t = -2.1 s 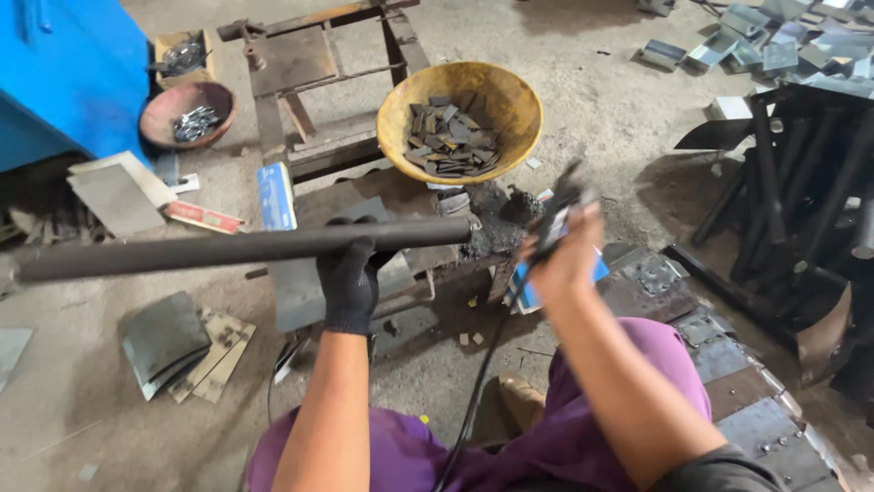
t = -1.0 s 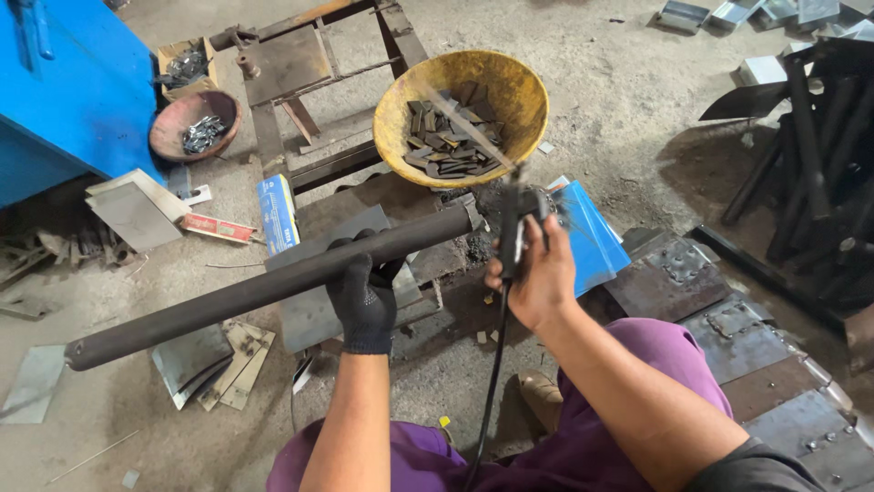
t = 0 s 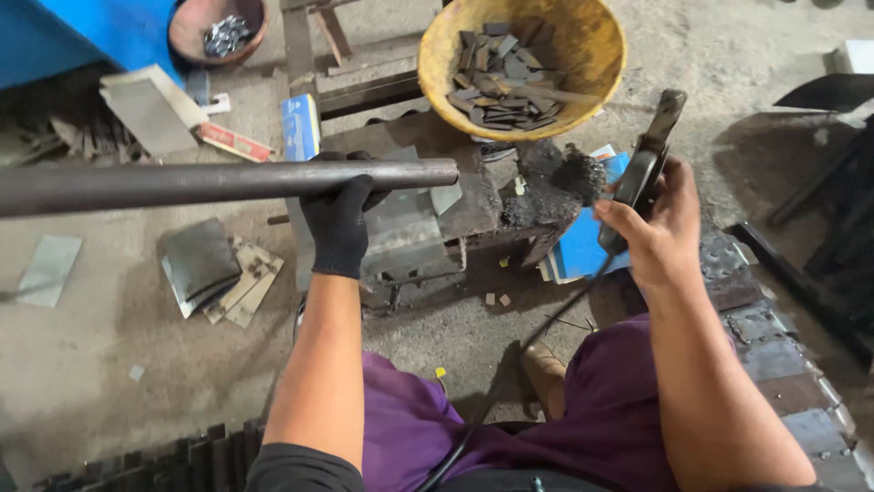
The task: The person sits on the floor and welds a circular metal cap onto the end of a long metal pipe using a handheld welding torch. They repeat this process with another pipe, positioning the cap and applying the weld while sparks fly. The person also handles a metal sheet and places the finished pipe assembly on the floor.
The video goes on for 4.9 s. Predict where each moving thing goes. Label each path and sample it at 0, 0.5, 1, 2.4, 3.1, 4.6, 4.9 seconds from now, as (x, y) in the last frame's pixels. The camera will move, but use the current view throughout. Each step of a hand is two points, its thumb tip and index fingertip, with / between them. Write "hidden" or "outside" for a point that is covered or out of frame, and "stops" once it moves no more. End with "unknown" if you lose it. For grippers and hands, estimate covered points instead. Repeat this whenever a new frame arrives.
long dark metal pipe: (218, 182) (238, 167) (250, 171) (260, 180) (257, 177) (271, 181) (270, 182)
welding electrode holder with rod and cable: (642, 171) (578, 205) (575, 206) (564, 208) (551, 206) (552, 215) (551, 214)
left hand: (369, 184)/(342, 162) (378, 189)/(356, 166) (377, 189)/(354, 167) (386, 195)/(362, 174) stops
right hand: (601, 206)/(632, 165) (547, 250)/(583, 179) (544, 254)/(580, 186) (539, 259)/(571, 193) (527, 261)/(554, 203) (526, 258)/(551, 191) (527, 260)/(553, 191)

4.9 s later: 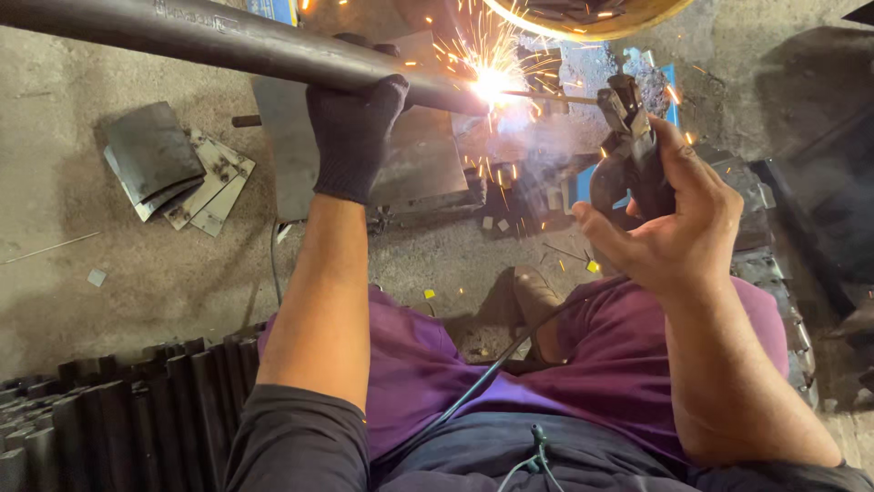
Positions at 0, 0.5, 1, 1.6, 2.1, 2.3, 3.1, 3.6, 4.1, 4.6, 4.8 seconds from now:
long dark metal pipe: (239, 41) (247, 49) (253, 53) (259, 55) (258, 48) (258, 57) (296, 56) (295, 55) (294, 53) (288, 52) (287, 48)
welding electrode holder with rod and cable: (634, 150) (653, 145) (635, 151) (663, 147) (693, 151) (640, 183) (494, 254) (486, 248) (488, 249) (484, 264) (487, 256)
left hand: (399, 84)/(367, 46) (400, 87)/(373, 51) (399, 87)/(369, 50) (400, 87)/(378, 56) (342, 65)/(289, 39) (337, 63)/(284, 42) (340, 57)/(291, 34) (337, 58)/(290, 28) (340, 54)/(298, 29) (345, 59)/(300, 34) (344, 59)/(292, 29)
right hand: (583, 204)/(646, 120) (595, 200)/(655, 116) (588, 205)/(649, 118) (602, 193)/(672, 118) (627, 198)/(692, 147) (584, 224)/(651, 147) (473, 286)/(495, 220) (465, 275)/(479, 212) (469, 275)/(488, 213) (466, 292)/(475, 234) (469, 282)/(482, 225)

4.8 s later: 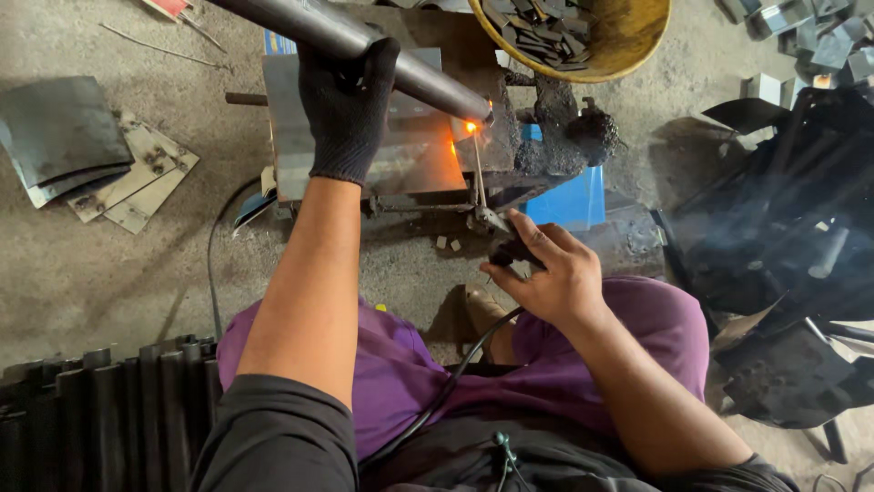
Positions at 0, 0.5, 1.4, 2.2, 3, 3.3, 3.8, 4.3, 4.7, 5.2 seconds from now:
long dark metal pipe: (335, 31) (319, 24) (287, 47) (419, 52) (235, 25) (229, 36) (220, 51) stops
welding electrode holder with rod and cable: (511, 239) (510, 235) (641, 215) (624, 198) (548, 206) (533, 203) stops
curved grey metal sheet: (376, 126) (376, 126) (368, 137) (352, 6) (468, 37) (461, 27) (446, 28) (440, 11) stops
left hand: (391, 51)/(340, 16) (388, 46)/(334, 9) (326, 17)/(285, 18) (486, 64)/(459, 41) (409, 62)/(371, 41) (396, 57)/(364, 42) (375, 58)/(341, 43) (369, 53)/(331, 37) stops
right hand: (488, 266)/(511, 209) (488, 259)/(515, 203) (610, 201)/(647, 183) (578, 213)/(612, 181) (505, 230)/(552, 172) (496, 224)/(540, 169) stops

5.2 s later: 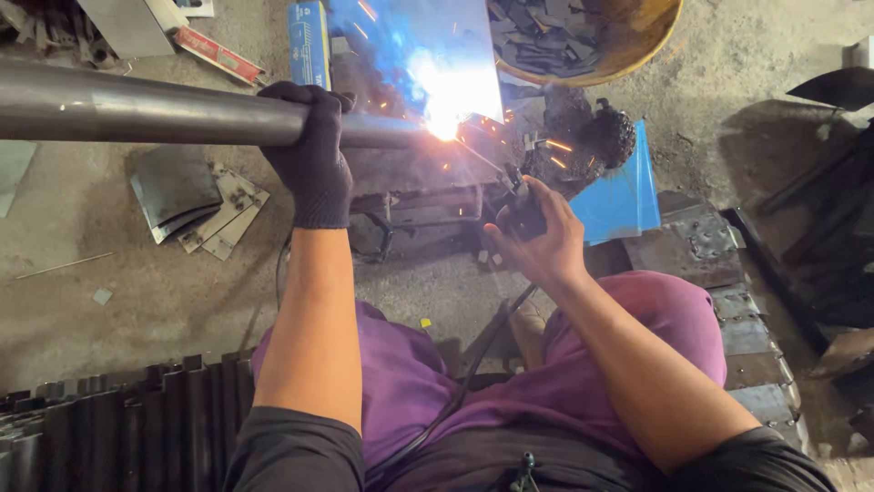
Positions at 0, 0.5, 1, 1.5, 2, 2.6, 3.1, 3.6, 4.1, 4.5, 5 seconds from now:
long dark metal pipe: (218, 116) (199, 120) (242, 145) (444, 164) (486, 275) (469, 301) (464, 292) (462, 282) (463, 278) (460, 286) (461, 278)
welding electrode holder with rod and cable: (519, 208) (756, 245) (736, 372) (747, 370) (765, 368) stops
curved grey metal sheet: (419, 48) (429, 58) (517, 112) (551, 297) (472, 309) (447, 258) stops
left hand: (333, 98)/(300, 92) (342, 112)/(308, 99) (360, 133)/(332, 128) (487, 209)/(468, 197) (498, 258)/(504, 261) (470, 290)/(471, 295) (464, 293)/(455, 278) (491, 347)/(472, 335) (490, 335)/(452, 312) (480, 346)/(476, 328) (482, 297)/(485, 293)
right hand: (492, 227)/(530, 177) (813, 226)/(750, 208) (729, 366)/(703, 362) (800, 279)/(801, 285) (688, 219)/(688, 218) (576, 210)/(580, 202) (564, 205)/(567, 195) (572, 224)/(576, 213) (616, 236)/(622, 226) (595, 244)/(599, 234) (603, 244)/(607, 235)

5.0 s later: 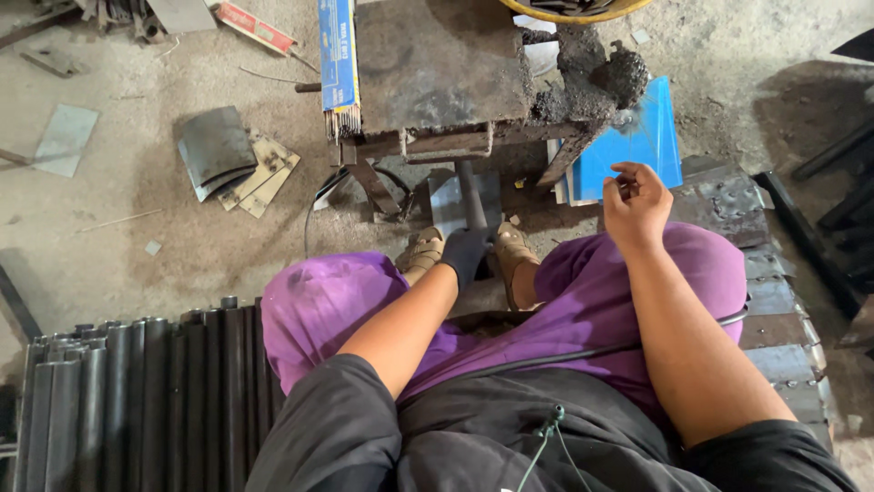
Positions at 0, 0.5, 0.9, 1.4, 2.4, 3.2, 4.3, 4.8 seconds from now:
long dark metal pipe: (475, 225) (480, 206) (481, 221) (476, 215) (478, 223) (471, 222) (486, 213) (486, 213)
welding electrode holder with rod and cable: (773, 287) (773, 287) (773, 287) (773, 287) (773, 287) hidden (721, 232) (743, 254)
left hand: (495, 244)/(498, 241) (499, 218)/(499, 228) (502, 250)/(498, 259) (499, 241)/(492, 254) (507, 314)/(532, 278) (495, 309)/(518, 243) (458, 234)/(431, 171) (488, 269)/(497, 202)
right hand: (611, 178)/(615, 169) (618, 176)/(624, 168) (614, 180)/(619, 172) (612, 184)/(618, 173) (608, 184)/(612, 175) (673, 186)/(683, 171) (740, 240)/(756, 236) (746, 252)/(747, 249)

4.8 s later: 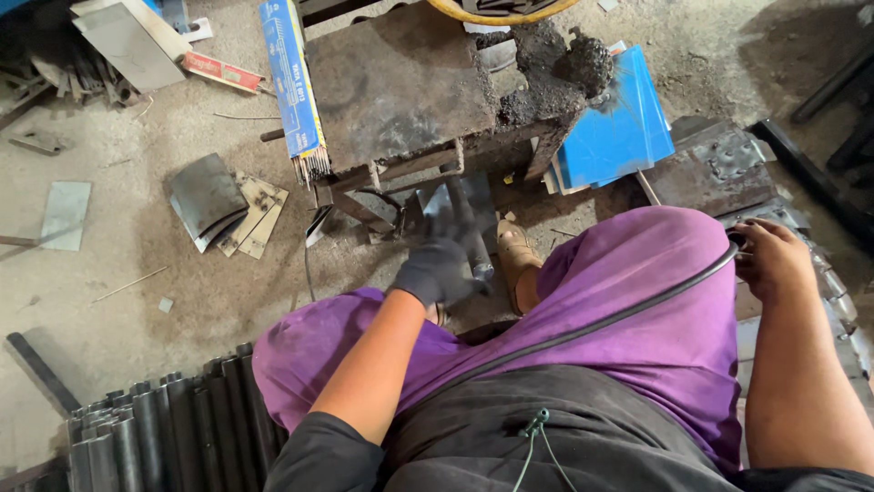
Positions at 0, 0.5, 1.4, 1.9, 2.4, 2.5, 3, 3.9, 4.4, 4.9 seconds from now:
welding electrode holder with rod and cable: (737, 239) (770, 263) stops
curved grey metal sheet: (456, 215) (456, 222) (452, 222) (454, 225) (454, 225) (454, 225) (448, 214) (447, 224) (451, 216) (478, 228)
left hand: (479, 286)/(477, 216) (490, 322)/(525, 287) (484, 322)/(518, 277) (393, 216)/(349, 200) (421, 237)/(384, 198) (431, 244)/(402, 197) (492, 267)/(490, 215) (460, 234)/(446, 201) (470, 263)/(480, 226) (477, 212)/(481, 205)
right hand: (746, 226)/(746, 221) (782, 161)/(804, 145) (548, 206)/(558, 185) (555, 202)/(565, 181) (567, 198)/(577, 174) (569, 199)/(579, 173) (581, 190)/(590, 170) (569, 196)/(578, 175) (569, 197)/(577, 177) (605, 191)/(615, 171)

